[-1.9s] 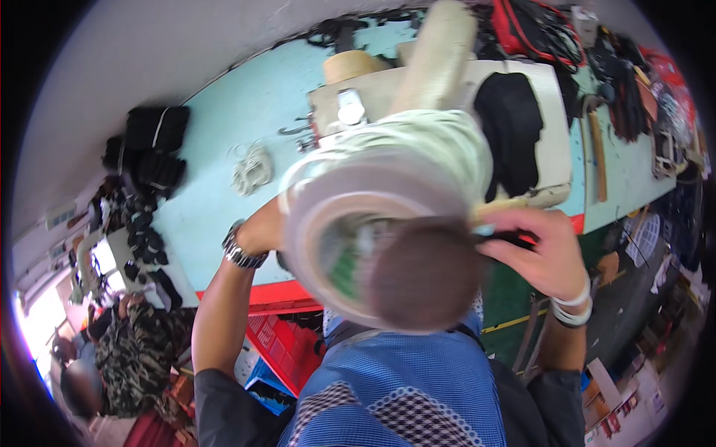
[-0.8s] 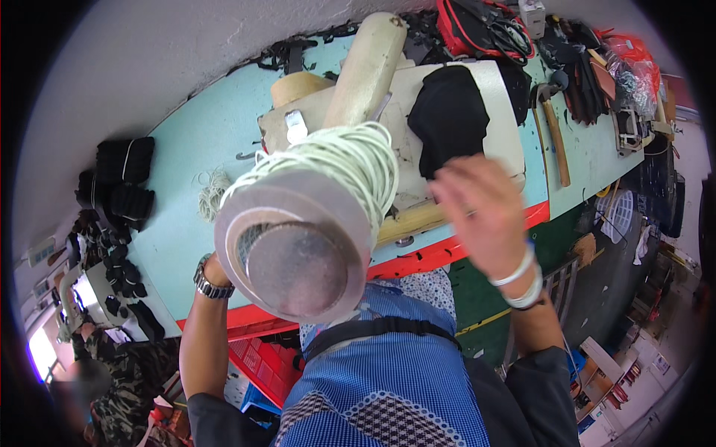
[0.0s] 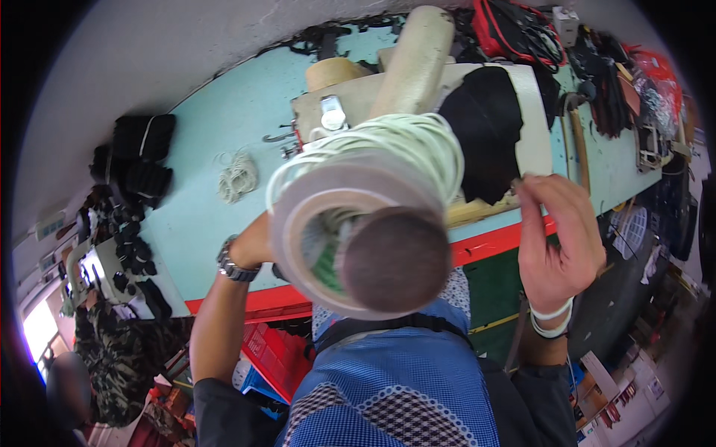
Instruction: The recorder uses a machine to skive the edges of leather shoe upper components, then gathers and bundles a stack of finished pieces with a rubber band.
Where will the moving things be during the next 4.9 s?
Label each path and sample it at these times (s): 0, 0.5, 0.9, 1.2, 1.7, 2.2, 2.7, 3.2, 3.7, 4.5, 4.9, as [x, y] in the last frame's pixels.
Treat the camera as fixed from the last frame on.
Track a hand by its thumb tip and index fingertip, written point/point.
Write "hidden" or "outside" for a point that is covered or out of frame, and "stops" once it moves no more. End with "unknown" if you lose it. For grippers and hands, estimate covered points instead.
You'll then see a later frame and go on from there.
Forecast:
stack of black leather pieces: [483, 132] [483, 132] [483, 132] [483, 132] [483, 132] [578, 163] [566, 251] [510, 263] [457, 330] [189, 321] [174, 304]
thin stack of black leather pieces: hidden hidden hidden hidden hidden hidden [560, 170] [560, 170] [597, 199] hidden hidden
left hand: [331, 251]/[337, 197] [324, 233]/[331, 218] [310, 237]/[308, 230] [330, 224]/[335, 211] [504, 223]/[487, 176] [544, 151]/[513, 115] [555, 278]/[515, 207] [504, 294]/[491, 233] [447, 333]/[472, 302] [233, 339]/[224, 268] [219, 314]/[220, 276]
right hand: [505, 197]/[512, 179] [503, 194]/[511, 179] [498, 210]/[508, 187] [426, 209]/[432, 187] [520, 126]/[534, 119] [565, 146]/[561, 125] [573, 227]/[551, 188] [543, 176]/[540, 165] [601, 202]/[572, 185] [224, 319]/[244, 246] [200, 296]/[233, 234]

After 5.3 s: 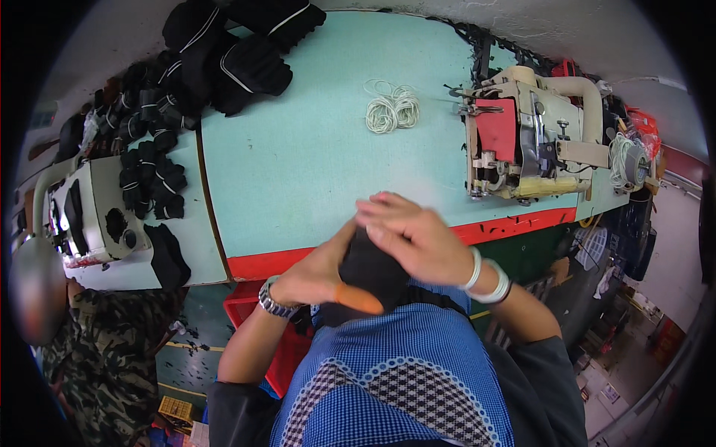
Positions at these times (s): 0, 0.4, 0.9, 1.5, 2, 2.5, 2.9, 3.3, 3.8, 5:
stack of black leather pieces: [370, 272] [288, 175] [288, 175] [311, 235] [335, 204] [368, 247] [379, 294] [427, 302] [360, 281] [406, 263]
white rubber band: hidden hidden hidden [393, 89] [394, 121] [395, 177] [394, 319] [430, 311] [359, 288] [415, 279]
left hand: [378, 306]/[382, 221] [308, 203]/[265, 149] [301, 194]/[267, 157] [311, 256]/[318, 228] [310, 230]/[338, 190] [322, 249]/[348, 235] [406, 295]/[371, 239] [436, 343]/[399, 278] [305, 346]/[321, 265] [402, 301]/[367, 264]
right hand: [376, 238]/[364, 228] [385, 142]/[390, 131] [388, 95]/[394, 98] [394, 87]/[398, 85] [358, 170]/[355, 167] [391, 174]/[412, 194] [403, 324]/[448, 282] [451, 317]/[423, 275] [395, 286]/[418, 277] [435, 291]/[476, 275]

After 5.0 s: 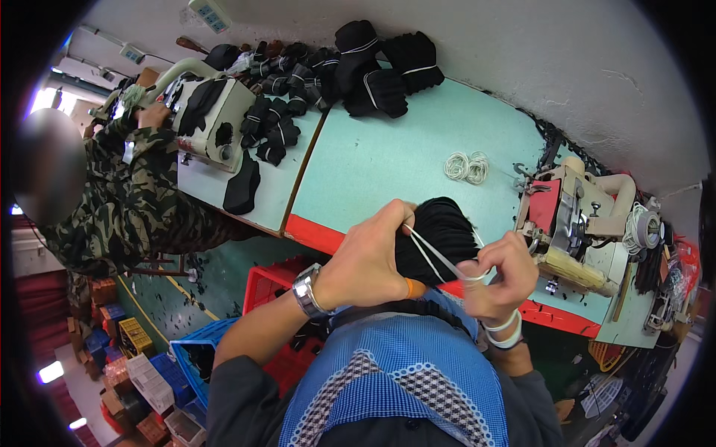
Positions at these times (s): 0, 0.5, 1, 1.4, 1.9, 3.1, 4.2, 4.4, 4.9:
stack of black leather pieces: [434, 244] [399, 309] [416, 279] [414, 270] [393, 264] [348, 265] [282, 313] hidden hidden
white rubber band: [436, 256] [406, 295] [416, 279] [422, 264] [402, 254] [331, 246] hidden hidden hidden
left hand: [417, 284]/[405, 231] [396, 337]/[375, 291] [413, 318]/[395, 268] [412, 296]/[396, 249] [383, 255]/[392, 244] [282, 269]/[354, 233] [264, 335]/[276, 329] [262, 246]/[264, 239] [368, 62]/[335, 46]
right hand: [450, 260]/[487, 274] [440, 320]/[453, 296] [453, 290]/[479, 297] [445, 277]/[450, 284] [432, 304]/[429, 282] [359, 230]/[364, 224] [423, 220]/[428, 230] [408, 221]/[411, 227] [430, 243]/[431, 249]

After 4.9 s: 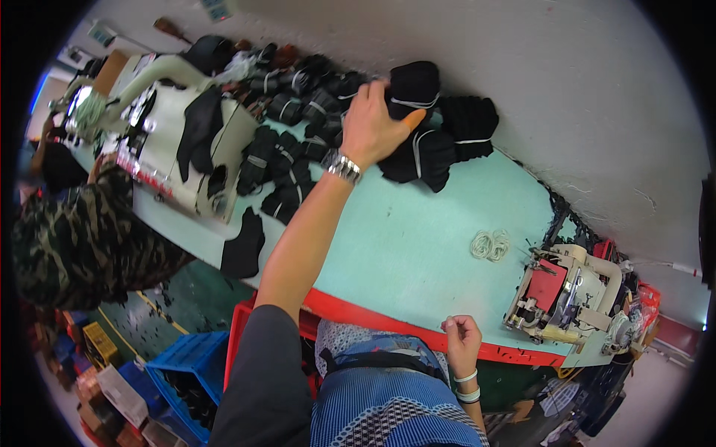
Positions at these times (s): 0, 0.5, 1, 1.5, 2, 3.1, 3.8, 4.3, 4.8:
stack of black leather pieces: [413, 88] [405, 221] [408, 365] [436, 375] [422, 409] [421, 304] [407, 293] [383, 289] [386, 292]
white rubber band: [413, 103] [407, 215] [414, 363] [442, 368] [421, 412] hidden hidden hidden hidden
left hand: [416, 116]/[376, 79] [383, 187]/[408, 159] [413, 339]/[404, 300] [429, 374]/[432, 343] [383, 431]/[425, 373] [424, 290]/[422, 273] [398, 269]/[387, 253] [361, 256]/[347, 273] [394, 271]/[362, 260]
right hand: [448, 319]/[447, 322] [442, 271]/[451, 254] [434, 356]/[438, 355] [451, 363]/[458, 358] [464, 431]/[481, 425] [419, 308]/[438, 284] [427, 280]/[413, 285] [395, 280]/[395, 288] [394, 281]/[396, 288]

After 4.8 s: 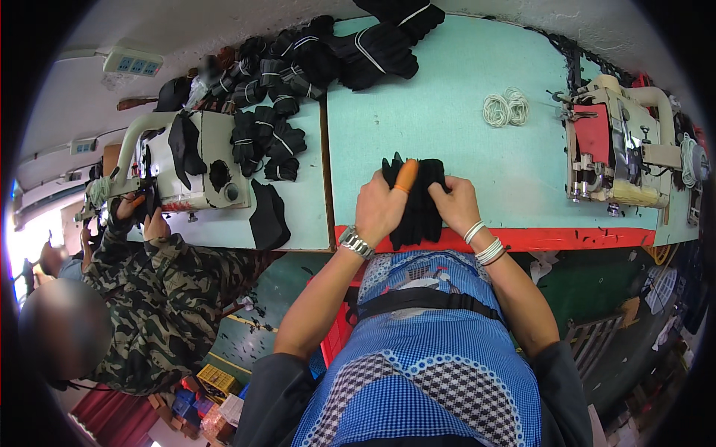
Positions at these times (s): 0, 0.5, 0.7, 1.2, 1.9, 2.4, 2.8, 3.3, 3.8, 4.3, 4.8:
stack of black leather pieces: [415, 201] [392, 204] [388, 204] [387, 203] [385, 204] [400, 233] [413, 226] [412, 217] [408, 216] [388, 210] [413, 214]
left hand: [414, 176]/[383, 180] [387, 186]/[361, 173] [388, 188]/[356, 179] [383, 181]/[381, 186] [372, 188]/[367, 189] [397, 199]/[399, 181] [420, 199]/[422, 173] [399, 171]/[417, 152] [392, 188]/[400, 163] [378, 178]/[383, 160] [391, 173]/[429, 180]
right hand: [424, 188]/[432, 195] [504, 175]/[506, 176] [434, 189]/[451, 176] [389, 201]/[413, 183] [392, 198]/[408, 176] [406, 200]/[403, 209] [421, 212]/[425, 211] [442, 206]/[457, 173] [423, 224]/[427, 192] [442, 181]/[448, 153] [416, 195]/[413, 205]

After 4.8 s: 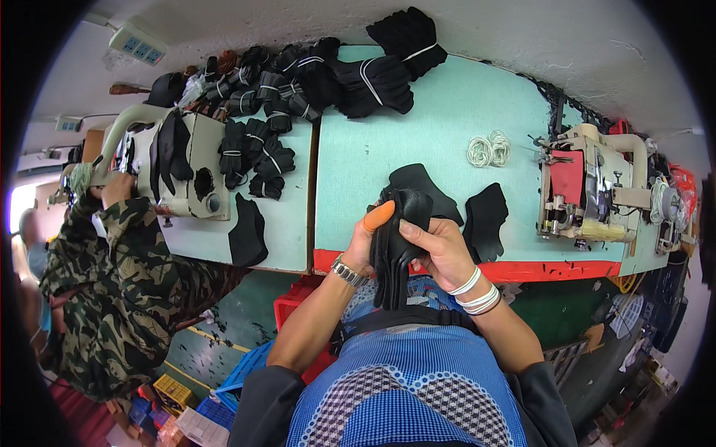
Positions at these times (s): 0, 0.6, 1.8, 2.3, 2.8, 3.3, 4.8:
stack of black leather pieces: [396, 244] [398, 245] [401, 235] [406, 246] [413, 234] [407, 195] [433, 258]
thin stack of dark gray leather pieces: [425, 190] [425, 190] [425, 190] [425, 190] [425, 190] [411, 197] hidden
left hand: [378, 203]/[412, 212] [399, 213]/[407, 187] [387, 182]/[415, 197] [415, 217]/[411, 205] [411, 217]/[413, 183] [403, 196]/[392, 166] [436, 240]/[460, 212]
right hand: [402, 226]/[398, 235] [492, 210]/[503, 199] [400, 219]/[398, 229] [410, 243]/[401, 240] [499, 215]/[496, 204] [422, 228]/[435, 190] [419, 310]/[432, 264]

